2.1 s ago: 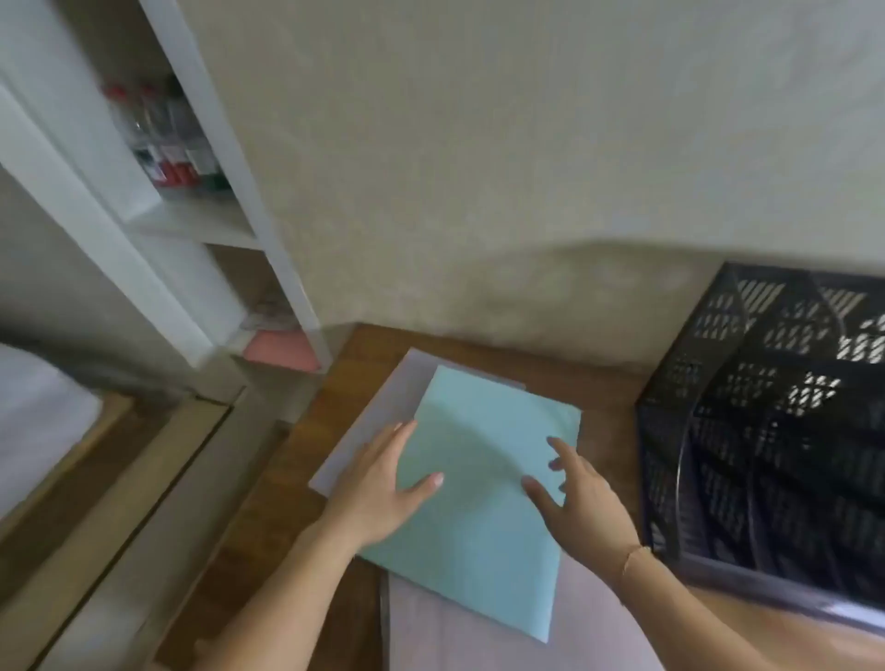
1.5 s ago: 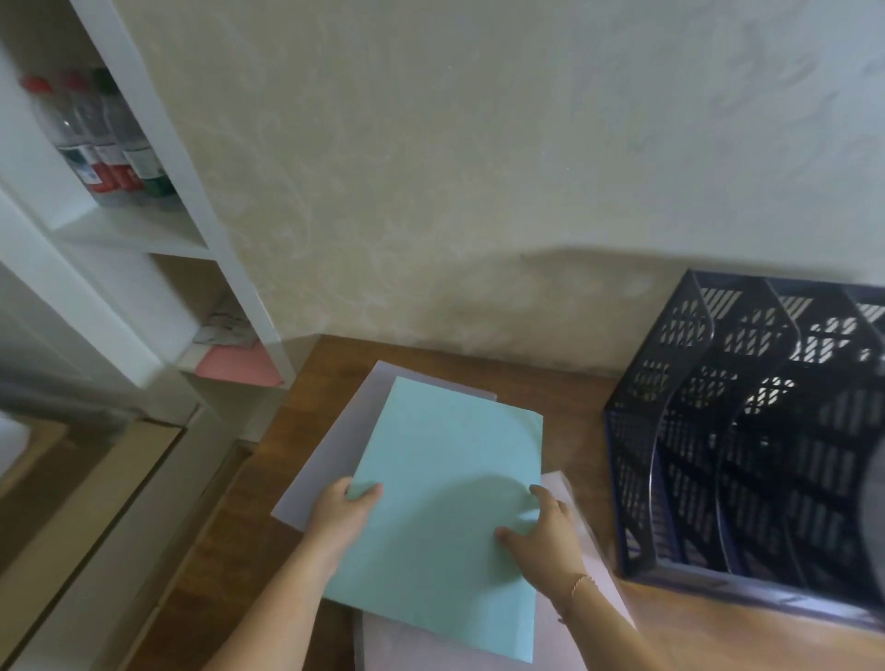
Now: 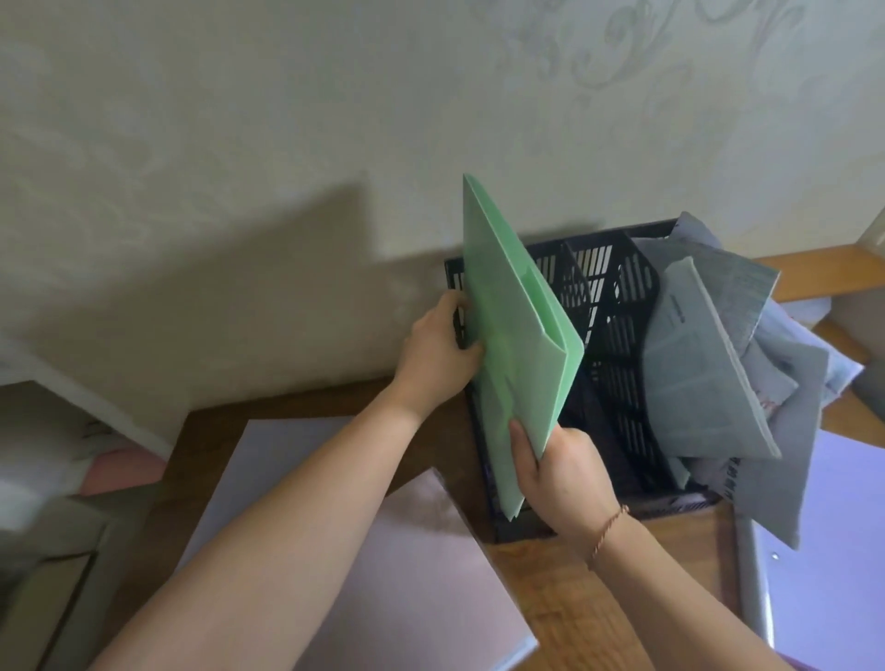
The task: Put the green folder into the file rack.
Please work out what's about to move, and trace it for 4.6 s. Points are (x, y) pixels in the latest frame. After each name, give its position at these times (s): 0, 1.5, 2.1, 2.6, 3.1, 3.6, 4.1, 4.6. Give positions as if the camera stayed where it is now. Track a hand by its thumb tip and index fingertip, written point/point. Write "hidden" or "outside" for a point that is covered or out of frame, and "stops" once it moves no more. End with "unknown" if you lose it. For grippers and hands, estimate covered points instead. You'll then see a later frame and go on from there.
green folder: (514, 346) (515, 349) (471, 383) (472, 389) (436, 411) (433, 424) (354, 381) (443, 352)
left hand: (480, 341)/(474, 312) (475, 337)/(470, 304) (469, 230)/(475, 237) (445, 225)/(460, 246) (437, 230)/(442, 235) (449, 250)/(449, 253) unknown
right hand: (513, 422)/(523, 433) (490, 489)/(500, 463) (495, 507)/(498, 436) (505, 405)/(490, 394) (467, 375)/(454, 387) (474, 391)/(461, 387) (487, 396)/(478, 388) (555, 416)/(554, 361)

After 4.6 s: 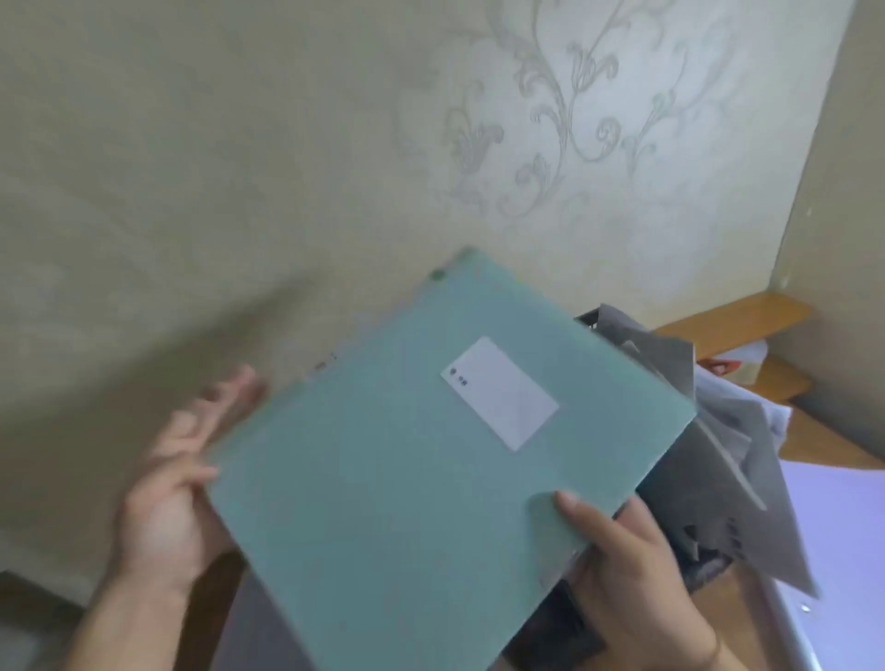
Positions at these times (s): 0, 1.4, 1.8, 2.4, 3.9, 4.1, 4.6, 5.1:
green folder: (436, 470) (599, 533) (460, 365) (469, 502) (445, 517) (443, 520) (413, 553) (419, 556)
left hand: (202, 465)/(242, 398) (488, 485)/(520, 482) (532, 546)/(488, 458) (404, 313)/(412, 351) (420, 341)/(423, 356) (415, 343)/(419, 358) (406, 344)/(410, 364) (405, 349)/(413, 368)

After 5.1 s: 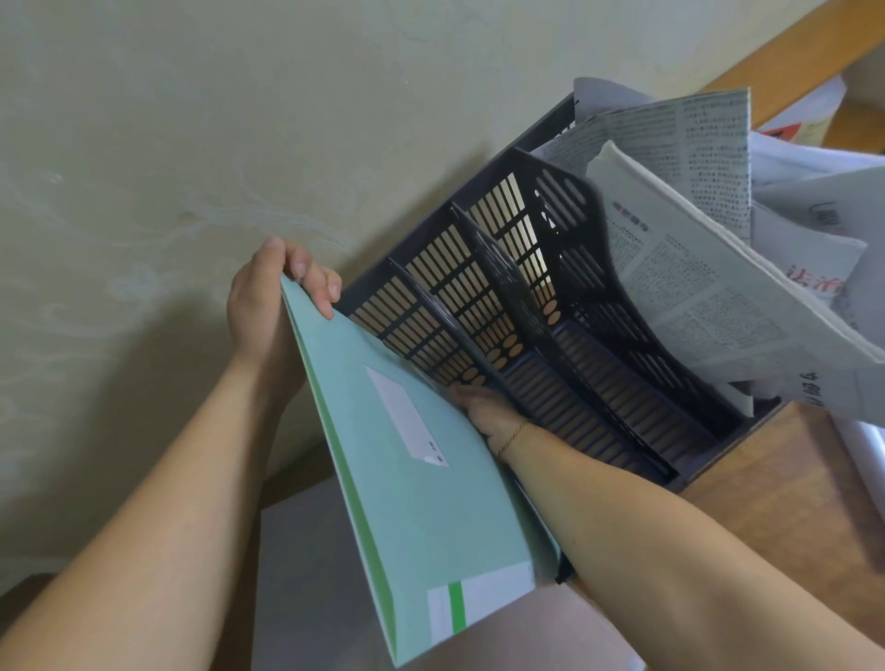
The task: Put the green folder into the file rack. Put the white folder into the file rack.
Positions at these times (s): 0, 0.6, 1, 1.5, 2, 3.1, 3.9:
green folder: (415, 477) (424, 465) (424, 472) (434, 486) (428, 483) (423, 482) (389, 430)
left hand: (286, 248)/(298, 275) (318, 266)/(368, 280) (309, 282)/(333, 322) (310, 283)/(327, 330) (310, 285)/(324, 330) (328, 283)/(372, 307) (293, 429)/(302, 422)
right hand: (443, 393)/(437, 396) (532, 565)/(500, 471) (560, 570)/(531, 498) (492, 440)/(457, 444) (443, 384)/(446, 398) (569, 552)/(497, 505) (523, 542)/(507, 491)

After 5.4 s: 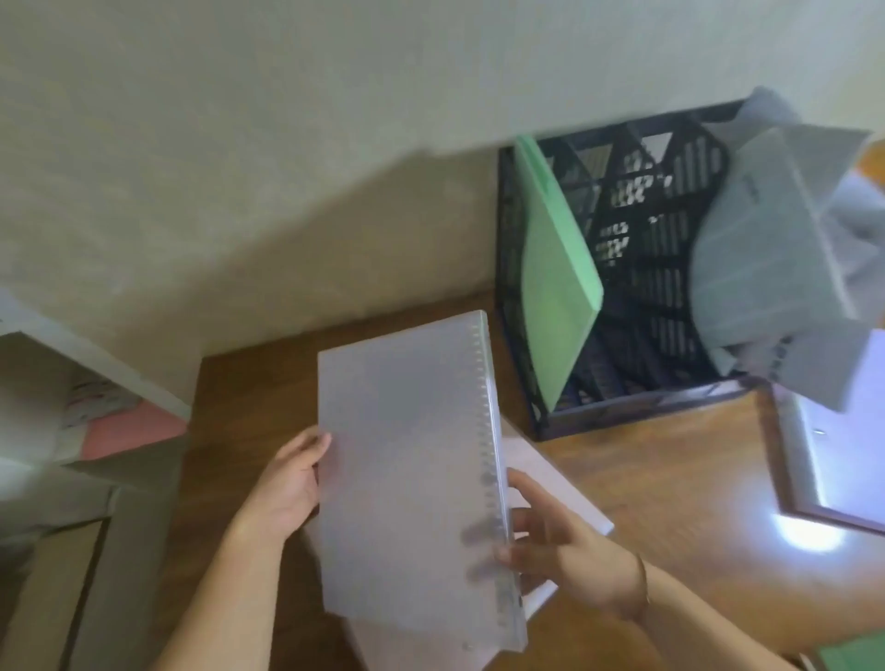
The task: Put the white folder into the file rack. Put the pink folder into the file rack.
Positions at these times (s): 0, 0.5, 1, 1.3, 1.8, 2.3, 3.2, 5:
translucent white folder: (412, 477) (507, 419) (658, 326) (799, 238) (624, 226) (579, 265) (608, 298) (608, 298)
pink ring binder folder: (539, 505) (539, 505) (539, 505) (539, 505) (539, 505) (539, 505) (539, 505) outside

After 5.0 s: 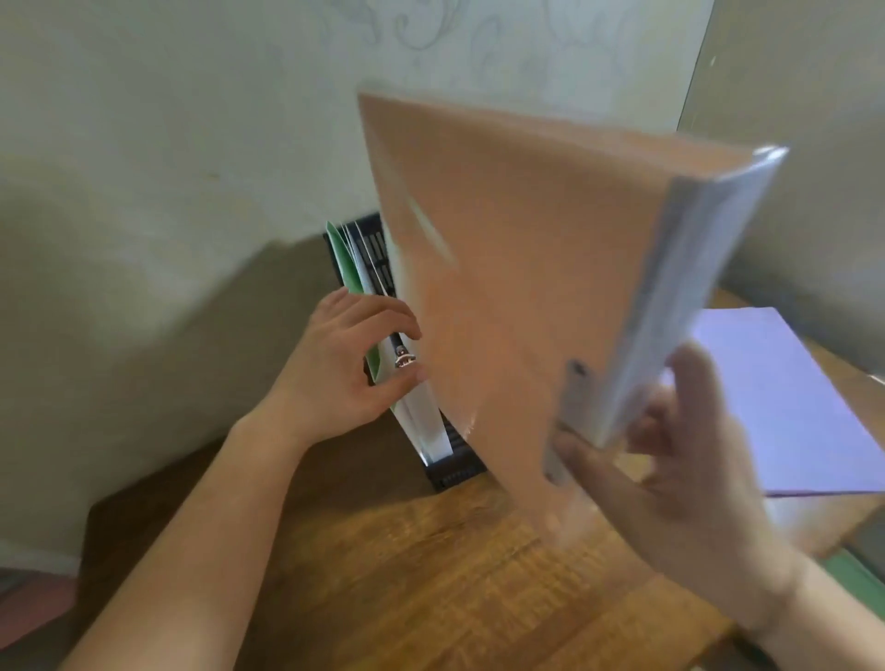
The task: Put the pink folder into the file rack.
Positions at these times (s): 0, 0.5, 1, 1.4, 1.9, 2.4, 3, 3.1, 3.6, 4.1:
pink ring binder folder: (539, 291) (417, 295) (419, 302) (411, 300) (408, 297) (405, 305) (378, 320) (387, 300) (376, 322) (408, 336)
left hand: (427, 362)/(419, 336) (442, 383)/(422, 352) (438, 378)/(408, 357) (435, 375)/(407, 353) (433, 379)/(407, 345) (452, 348)/(375, 229) (435, 360)/(350, 235) (434, 361)/(351, 234) (434, 343)/(332, 233) (440, 382)/(397, 268)
right hand: (550, 450)/(617, 346) (432, 397)/(463, 316) (466, 467)/(460, 420) (455, 444)/(462, 417) (455, 440)/(462, 424) (475, 432)/(465, 424) (375, 225)/(302, 150) (359, 228)/(272, 133) (331, 223)/(353, 204) (379, 251)/(376, 233)

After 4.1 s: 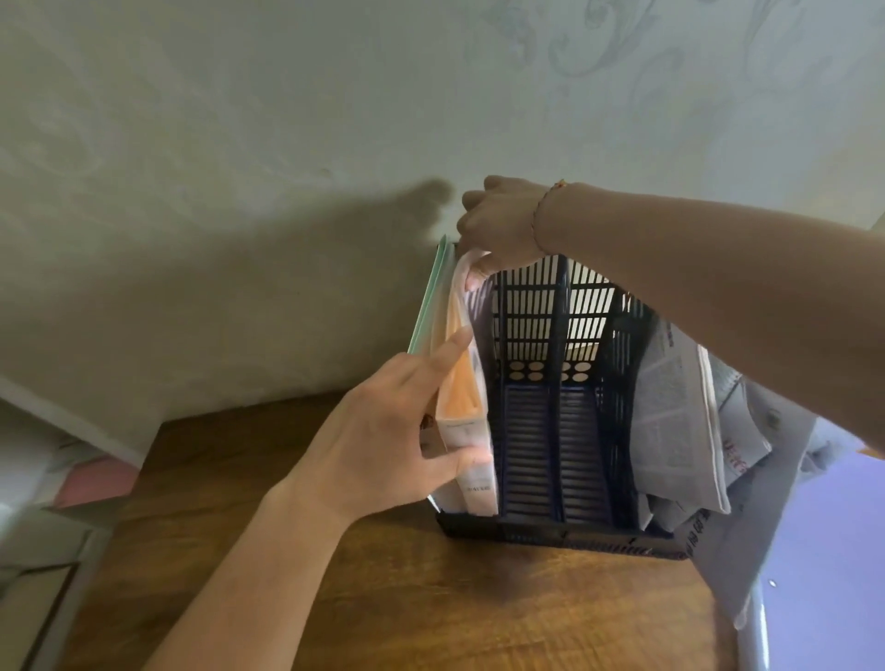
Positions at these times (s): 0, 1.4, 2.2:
pink ring binder folder: (466, 380) (496, 381) (497, 374)
left hand: (477, 460)/(468, 325) (476, 453)/(491, 384) (484, 466)/(492, 391)
right hand: (463, 285)/(467, 260) (460, 511)/(490, 498) (458, 516)/(486, 467)

